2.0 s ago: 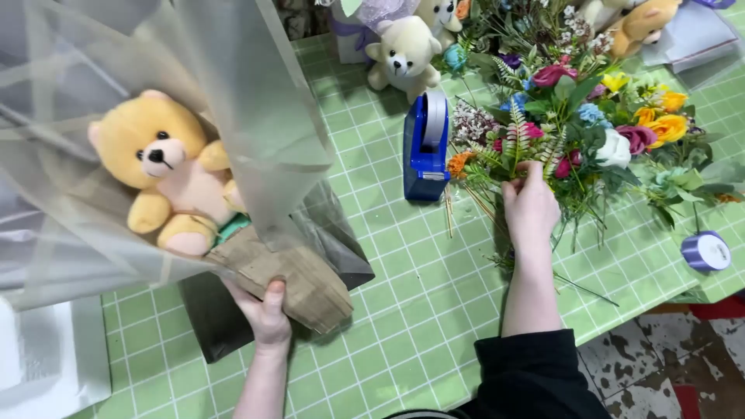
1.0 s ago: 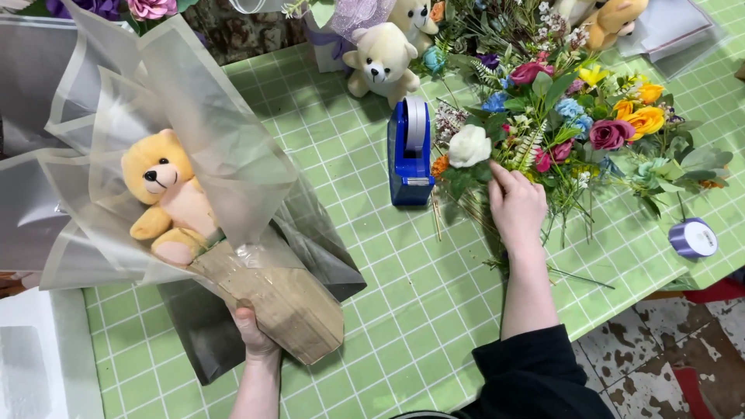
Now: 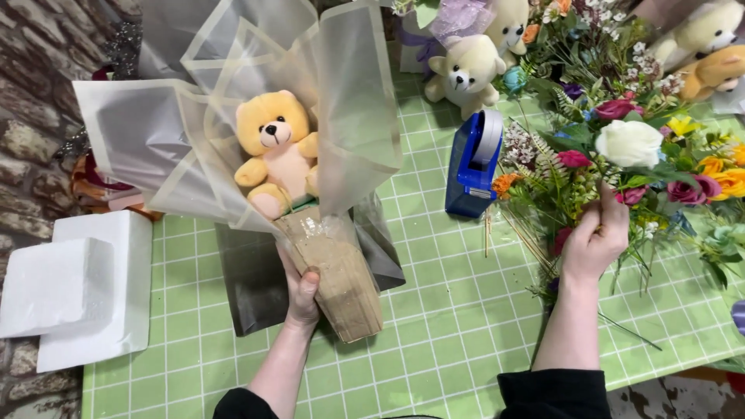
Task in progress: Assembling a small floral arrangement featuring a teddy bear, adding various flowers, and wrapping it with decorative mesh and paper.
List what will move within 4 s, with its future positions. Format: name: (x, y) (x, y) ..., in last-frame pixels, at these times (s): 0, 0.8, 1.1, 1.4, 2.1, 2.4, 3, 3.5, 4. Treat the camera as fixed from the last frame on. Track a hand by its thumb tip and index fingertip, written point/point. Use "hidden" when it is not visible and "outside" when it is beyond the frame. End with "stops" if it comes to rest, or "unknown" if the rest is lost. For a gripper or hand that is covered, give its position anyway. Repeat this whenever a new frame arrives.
wrapped teddy bear bouquet: (291, 177) (325, 174) (341, 180) (346, 178) (350, 182) (353, 181) (357, 182) (351, 183) (339, 183)
white rose with leaves: (629, 144) (576, 162) (524, 180) (464, 144) (461, 156) (462, 155) (429, 188) (424, 190) (473, 178)
left hand: (311, 276)/(286, 226) (333, 276)/(297, 229) (346, 284)/(306, 232) (346, 286)/(306, 228) (364, 291)/(313, 220) (355, 294)/(310, 228) (356, 297)/(310, 229) (365, 293)/(314, 219) (339, 291)/(307, 228)
right hand: (603, 206)/(602, 183) (555, 197)/(561, 200) (378, 214)/(387, 210) (352, 207)/(357, 208) (352, 212)/(361, 202) (352, 207)/(362, 200) (356, 219)/(369, 211) (333, 232)/(352, 215) (414, 201)/(428, 169)

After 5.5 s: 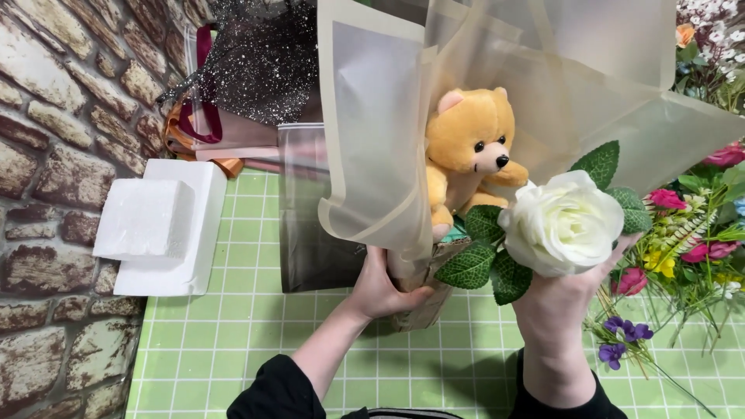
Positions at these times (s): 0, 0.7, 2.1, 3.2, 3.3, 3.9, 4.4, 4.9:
wrapped teddy bear bouquet: (461, 183) (463, 186) (435, 170) (454, 179) (454, 176) (466, 179) (476, 188) (445, 172)
white rose with leaves: (562, 225) (521, 223) (494, 206) (522, 218) (528, 221) (533, 215) (527, 239) (499, 200)
left hand: (448, 295)/(410, 213) (432, 291)/(403, 224) (426, 278)/(390, 210) (437, 291)/(401, 223) (438, 288)/(399, 216) (443, 290)/(404, 219) (447, 298)/(437, 243) (440, 282)/(391, 211)
right hand: (524, 259)/(514, 219) (511, 224)/(565, 225) (495, 224)/(511, 225) (521, 230)/(522, 236) (516, 238)/(525, 256) (505, 209)/(507, 217) (527, 214)/(514, 209) (610, 199)/(615, 186)

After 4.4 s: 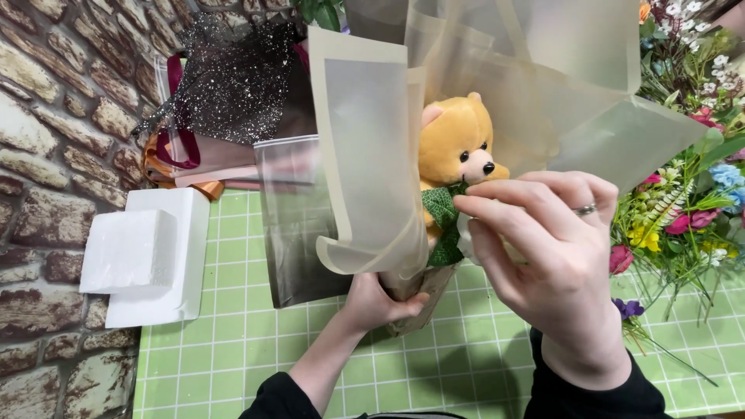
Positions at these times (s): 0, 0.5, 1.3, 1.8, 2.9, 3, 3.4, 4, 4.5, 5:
wrapped teddy bear bouquet: (445, 184) (409, 172) (435, 179) (429, 177) (394, 166) (397, 165) (419, 176) (452, 194) (384, 176) (355, 180)
white rose with leaves: (475, 230) (464, 193) (487, 216) (481, 206) (450, 179) (452, 181) (471, 188) (489, 215) (461, 206) (458, 203)
left hand: (427, 295)/(413, 242) (415, 281)/(362, 215) (425, 289)/(422, 232) (422, 288)/(395, 229) (410, 274)/(365, 227) (412, 275)/(364, 221) (425, 284)/(392, 228) (432, 299)/(374, 244) (404, 275)/(356, 231) (395, 269)/(335, 220)
right hand: (473, 206)/(460, 203) (555, 182)/(562, 169) (485, 232)/(475, 218) (474, 222)/(468, 209) (486, 222)/(498, 191) (474, 232)/(508, 177) (483, 199)/(482, 195) (500, 229)/(503, 223) (475, 234)/(474, 230) (480, 231)/(477, 229)

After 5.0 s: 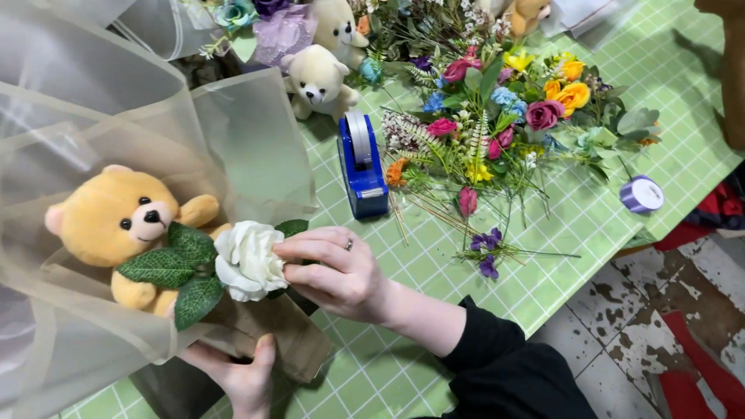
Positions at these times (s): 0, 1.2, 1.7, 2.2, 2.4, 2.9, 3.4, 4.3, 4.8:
white rose with leaves: (250, 261) (241, 264) (246, 266) (243, 265) (244, 264) (233, 264) (235, 263) (238, 263) (231, 265)
purple flower sprig: (487, 249) (487, 249) (487, 249) (487, 249) (487, 249) (487, 249) (487, 249) (487, 249) (512, 247)
pink flower sprig with ferns: (440, 135) (440, 135) (417, 159) (412, 164) (408, 168) (413, 183) stops
left hand: (264, 333)/(170, 325) (280, 334)/(185, 318) (279, 332)/(182, 314) (278, 334)/(184, 318) (277, 335)/(186, 318) (271, 335)/(179, 320) stops
right hand: (286, 276)/(287, 272) (509, 182)/(511, 176) (455, 179)/(445, 154) (440, 184)/(423, 161) (438, 185)/(419, 167) (496, 157)/(500, 141) (494, 156)/(493, 154) (493, 167)/(486, 136) (542, 252)/(546, 230)

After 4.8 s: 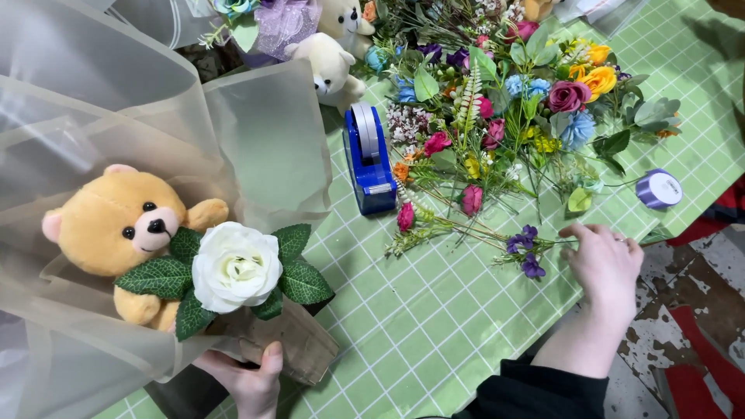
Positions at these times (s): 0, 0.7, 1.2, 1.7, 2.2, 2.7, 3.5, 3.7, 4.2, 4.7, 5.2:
wrapped teddy bear bouquet: (170, 274) (184, 269) (183, 268) (180, 269) (185, 266) (207, 243) (198, 248) (201, 246) (200, 245) (210, 231) (221, 227)
white rose with leaves: (236, 268) (249, 260) (245, 260) (244, 262) (249, 259) (273, 243) (264, 248) (268, 248) (261, 248) (289, 234) (279, 222)
purple flower sprig: (525, 249) (539, 106) (526, 104) (518, 117) (532, 121) hidden hidden hidden outside outside outside
left hand: (274, 343)/(182, 327) (278, 341)/(191, 321) (279, 341)/(184, 321) (278, 342)/(182, 323) (278, 340)/(189, 319) (278, 342)/(204, 310) (268, 351)/(183, 316) (270, 353)/(192, 314) (272, 346)/(183, 313) (279, 334)/(211, 309) (285, 335)/(221, 314)
right hand: (557, 254)/(561, 232) (521, 159)/(525, 148) (515, 157)/(516, 147) (518, 155)/(521, 152) (518, 157)/(525, 155) (428, 196)/(433, 188) (241, 252)/(248, 243) (230, 252)/(233, 248) (176, 283)/(181, 285) (233, 275)/(207, 248) (184, 274)/(177, 279)

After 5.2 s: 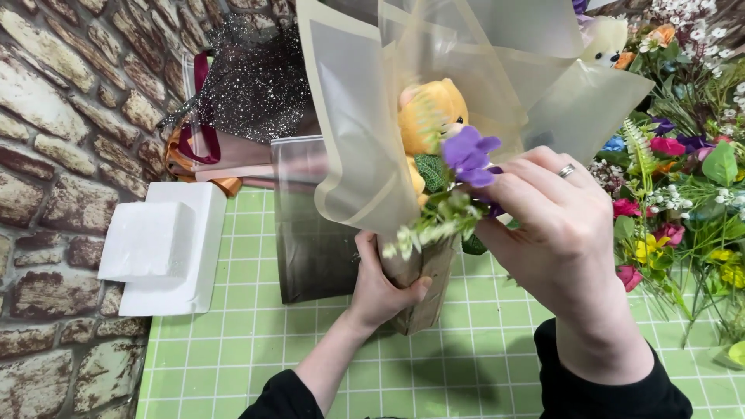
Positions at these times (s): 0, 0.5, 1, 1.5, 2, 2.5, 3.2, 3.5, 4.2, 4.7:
wrapped teddy bear bouquet: (431, 169) (431, 170) (427, 172) (425, 171) (415, 168) (416, 170) (393, 162) (403, 164) (426, 169) (447, 175)
white rose with leaves: (481, 191) (478, 178) (477, 186) (473, 188) (469, 194) (466, 197) (434, 179) (444, 184) (466, 191) (497, 198)
purple flower sprig: (463, 169) (443, 193) (441, 200) (438, 213) (434, 220) (432, 223) (394, 207) (404, 211) (434, 221) (454, 220)
left hand: (425, 280)/(385, 233) (427, 280)/(386, 235) (428, 281)/(378, 216) (428, 281)/(379, 219) (417, 279)/(372, 217) (414, 278)/(373, 216) (396, 264)/(359, 205) (400, 267)/(371, 212) (409, 275)/(379, 220) (421, 283)/(390, 227)
right hand: (467, 183)/(475, 183) (464, 215)/(466, 210) (469, 216)/(467, 233) (454, 230)/(464, 249) (473, 244)/(464, 207) (417, 248)/(431, 215) (421, 246)/(431, 233) (447, 230)/(447, 198) (470, 210)/(462, 193) (452, 188)/(495, 181)

